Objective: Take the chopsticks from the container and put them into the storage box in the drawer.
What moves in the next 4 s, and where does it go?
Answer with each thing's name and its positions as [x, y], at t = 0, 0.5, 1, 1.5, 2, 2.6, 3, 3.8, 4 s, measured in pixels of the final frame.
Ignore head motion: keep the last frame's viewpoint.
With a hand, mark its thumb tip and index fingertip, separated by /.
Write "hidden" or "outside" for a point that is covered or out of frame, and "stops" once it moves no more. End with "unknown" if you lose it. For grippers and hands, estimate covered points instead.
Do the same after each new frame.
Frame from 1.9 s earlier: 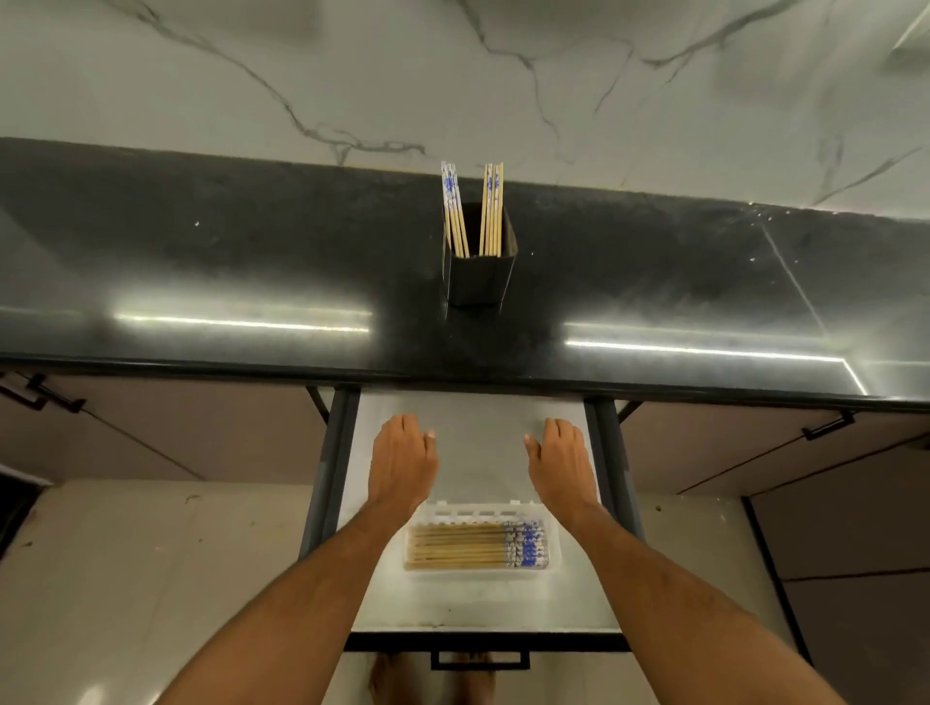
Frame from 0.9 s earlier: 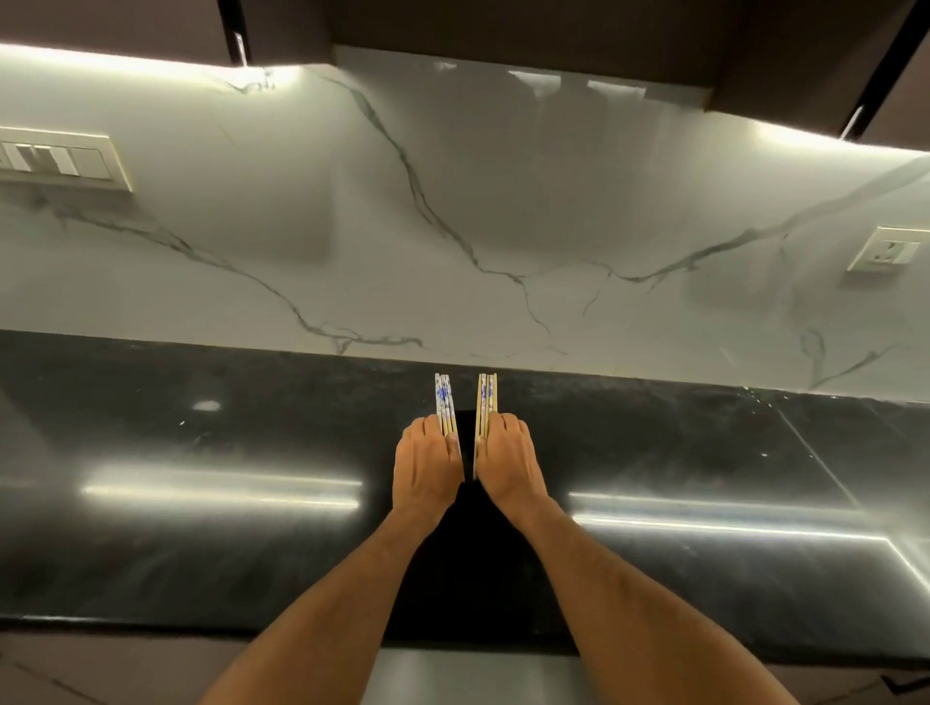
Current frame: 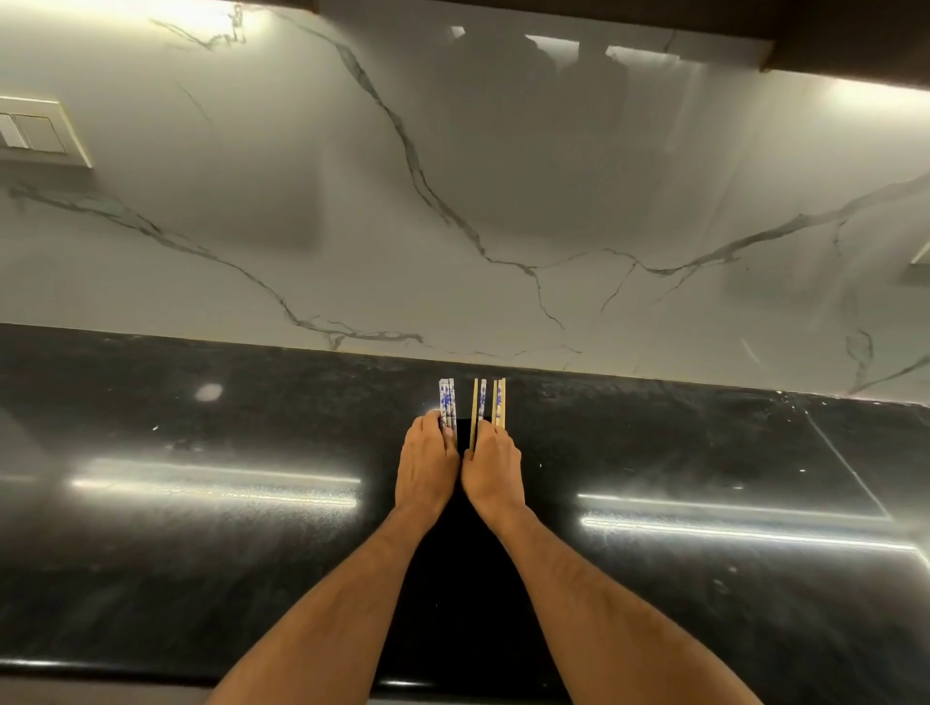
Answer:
larger bundle of wooden chopsticks with blue-white ends: [450, 419] [462, 423] [470, 426] [481, 422] [498, 397] [487, 478] [470, 515] [463, 423] [455, 416]
left hand: [444, 424]/[450, 424] [446, 428]/[454, 427] [445, 429]/[449, 419] [442, 419]/[439, 403] [506, 418]/[517, 407] [489, 544]/[509, 539] [472, 600]/[496, 593] [482, 485]/[506, 475] [472, 481]/[496, 465]
right hand: [474, 444]/[471, 430] [461, 456]/[455, 441] [457, 444]/[456, 443] [467, 422]/[481, 414] [486, 378]/[489, 375] [513, 432]/[515, 435] [584, 372]/[580, 372] [532, 483]/[531, 471] [503, 494]/[498, 474]

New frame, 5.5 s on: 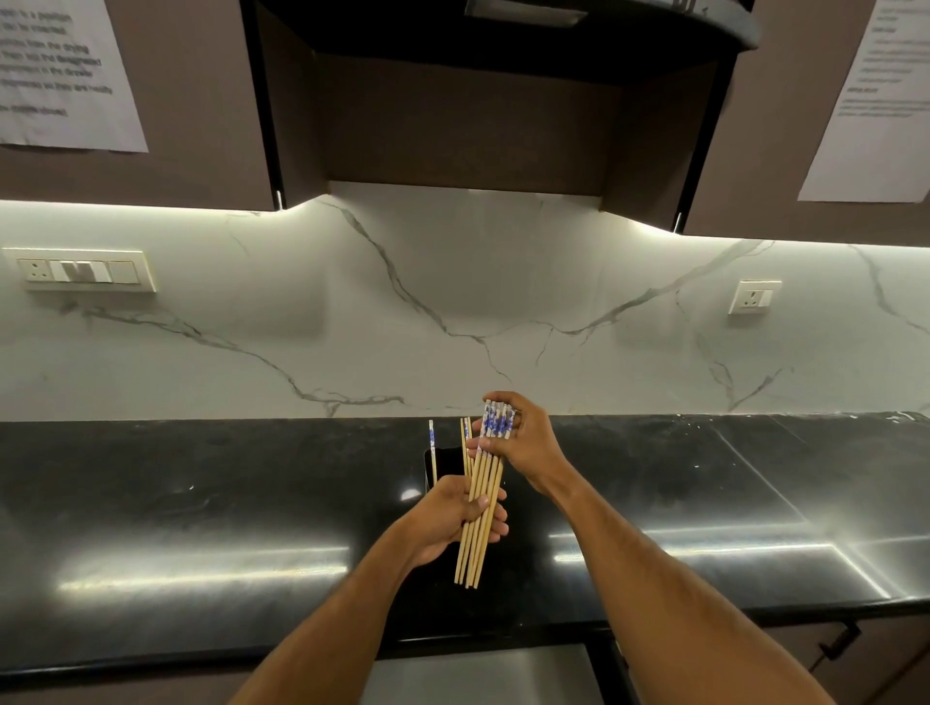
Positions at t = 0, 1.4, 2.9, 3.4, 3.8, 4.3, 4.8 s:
larger bundle of wooden chopsticks with blue-white ends: [482, 494] [485, 513] [478, 700] outside outside outside outside
left hand: [485, 499]/[500, 497] [490, 525]/[502, 523] [438, 700]/[441, 696] outside outside outside outside
right hand: [476, 445]/[487, 402] [495, 446]/[487, 421] [506, 698]/outside outside outside outside outside

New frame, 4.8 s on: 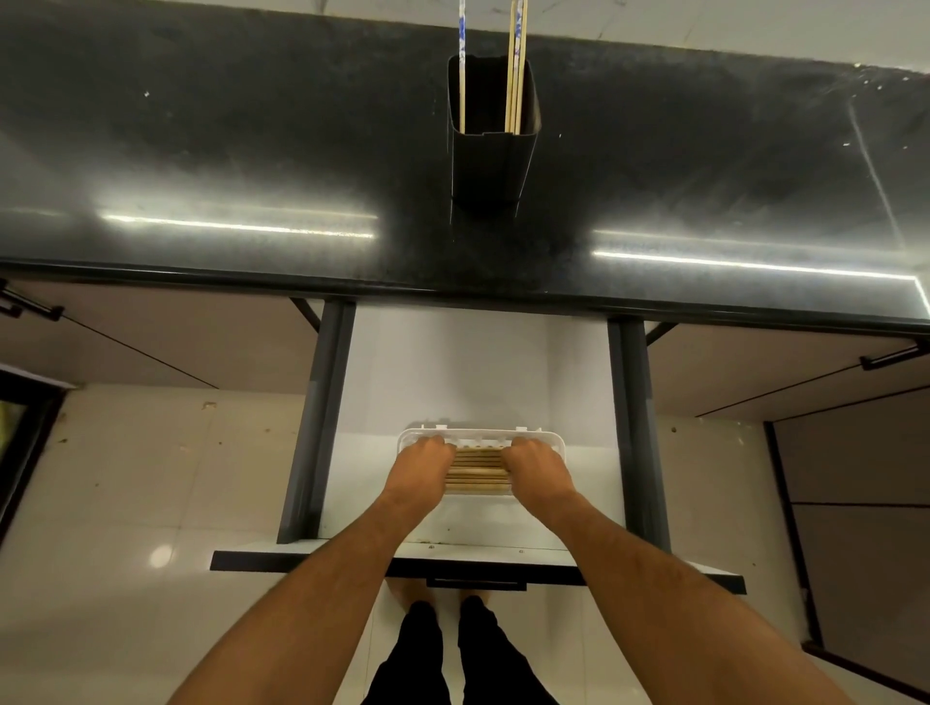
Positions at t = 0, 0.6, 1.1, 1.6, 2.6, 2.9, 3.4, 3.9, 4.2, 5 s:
larger bundle of wooden chopsticks with blue-white ends: [478, 470] [480, 470] [479, 469] [478, 472] [465, 492] hidden hidden hidden hidden hidden
smaller bundle of wooden chopsticks with blue-white ends: [514, 90] [514, 90] [514, 90] [514, 90] [514, 90] [514, 90] [514, 90] [504, 76] [499, 64] outside
left hand: [440, 464]/[452, 452] [429, 420]/[434, 416] [398, 433]/[407, 449] [400, 431]/[407, 452] [461, 103]/[430, 49] [480, 28]/outside [475, 18]/outside [478, 38]/[483, 39] [479, 28]/[495, 37] outside
right hand: [516, 469]/[505, 452] [550, 420]/[546, 427] [573, 432]/[566, 449] [571, 432]/[564, 451] [522, 137]/[557, 94] [516, 36]/outside [508, 11]/outside [494, 30]/[506, 3] [489, 26]/[493, 1] outside

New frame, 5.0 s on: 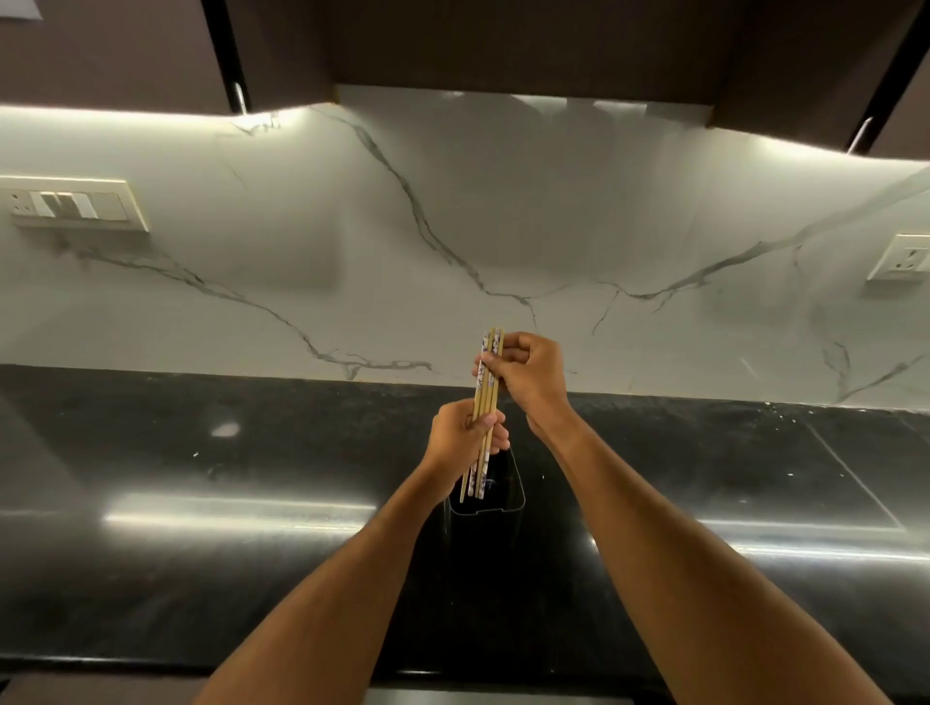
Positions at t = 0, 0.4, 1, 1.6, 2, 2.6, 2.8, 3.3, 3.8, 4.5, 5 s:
smaller bundle of wooden chopsticks with blue-white ends: [484, 416] [476, 479] [451, 544] [474, 540] [496, 472] [457, 555] [490, 487] [465, 436] [525, 513] [542, 541] [539, 555]
left hand: [488, 416]/[499, 421] [482, 461]/[501, 470] [466, 512]/[493, 526] [489, 513]/[512, 523] [492, 480]/[502, 480] [460, 497]/[482, 490] [492, 438]/[519, 432] [456, 390]/[472, 380] [532, 473]/[552, 477] [554, 505]/[573, 507] [551, 513]/[571, 518]
right hand: [487, 361]/[489, 349] [484, 393]/[491, 384] [484, 415]/[469, 409] [516, 417]/[509, 428] [536, 391]/[533, 415] [613, 330]/[604, 322] [520, 425]/[506, 407] [514, 492]/[498, 472] [539, 419]/[570, 334] [554, 435]/[563, 383] [552, 451]/[559, 395]

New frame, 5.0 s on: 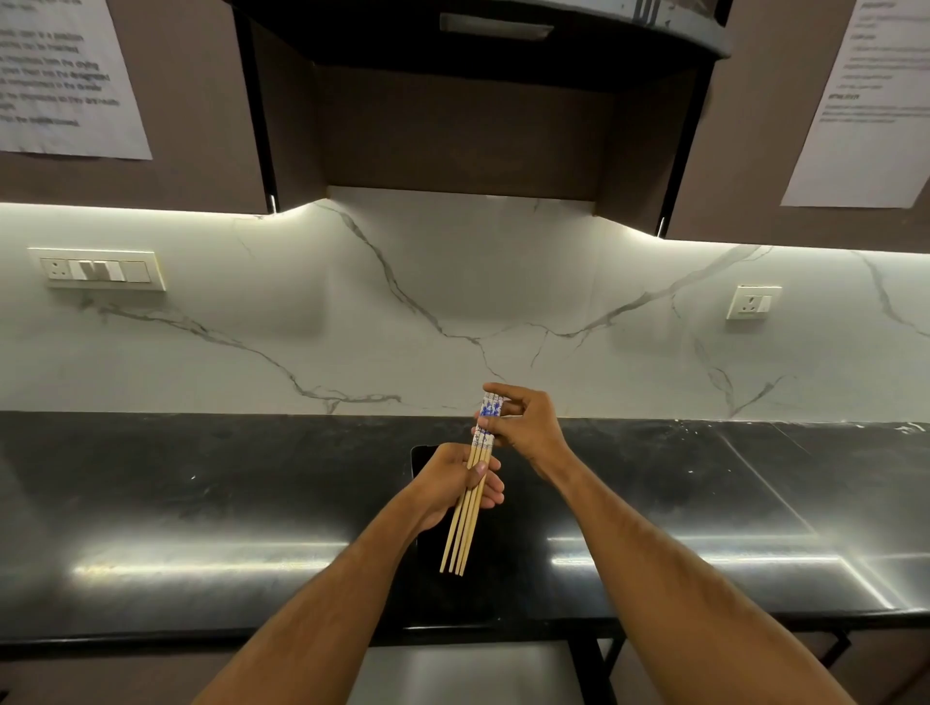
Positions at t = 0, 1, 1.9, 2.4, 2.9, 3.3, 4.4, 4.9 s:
smaller bundle of wooden chopsticks with blue-white ends: [472, 484] [490, 490] [433, 651] outside outside stops
left hand: [482, 465]/[496, 469] [498, 485]/[500, 492] [438, 638]/[438, 638] outside outside outside outside outside
right hand: [482, 424]/[486, 389] [518, 439]/[528, 414] [469, 643]/[465, 636] outside outside outside outside outside

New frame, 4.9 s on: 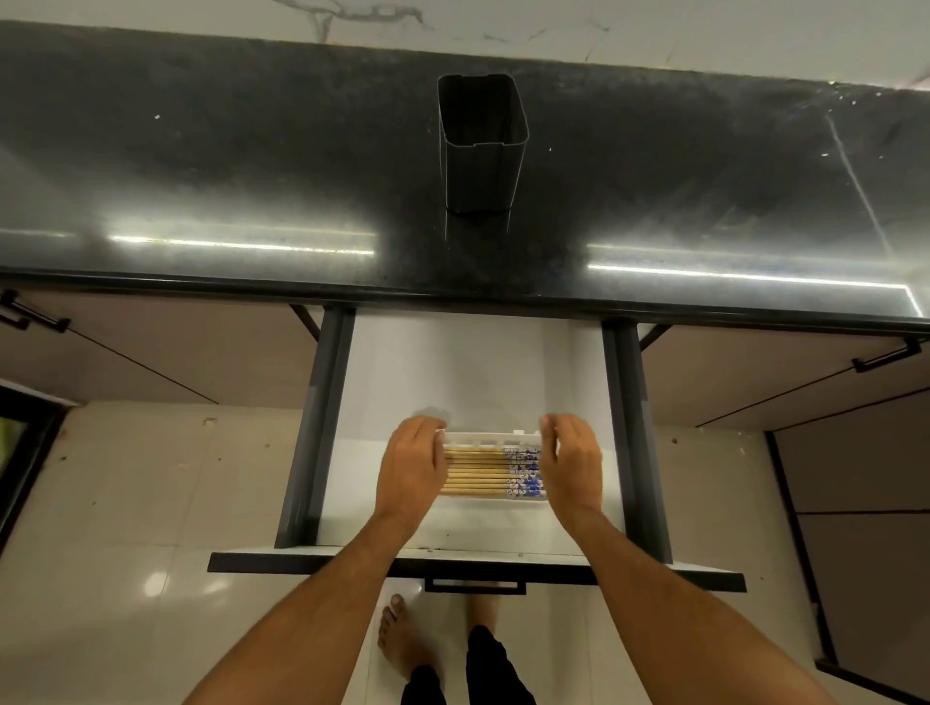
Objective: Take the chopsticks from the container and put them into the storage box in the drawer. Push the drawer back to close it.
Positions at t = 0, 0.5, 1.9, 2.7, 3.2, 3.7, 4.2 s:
white plastic storage box: [482, 467] [476, 467] [477, 471] [477, 471] [477, 471] [477, 427] [478, 339]
kitchen drawer with black handle: [474, 439] [474, 439] [474, 439] [474, 439] [477, 438] [476, 391] [478, 327]
left hand: [441, 432]/[443, 422] [395, 442]/[411, 455] [437, 502]/[428, 474] [465, 677]/[443, 615] [459, 622]/[471, 584] [463, 553]/[472, 526] [474, 436]/[478, 427]
right hand: [544, 424]/[543, 430] [562, 437]/[544, 453] [502, 499]/[528, 458] [496, 691]/[519, 621] [497, 624]/[483, 595] [483, 543]/[475, 511] [486, 436]/[481, 425]

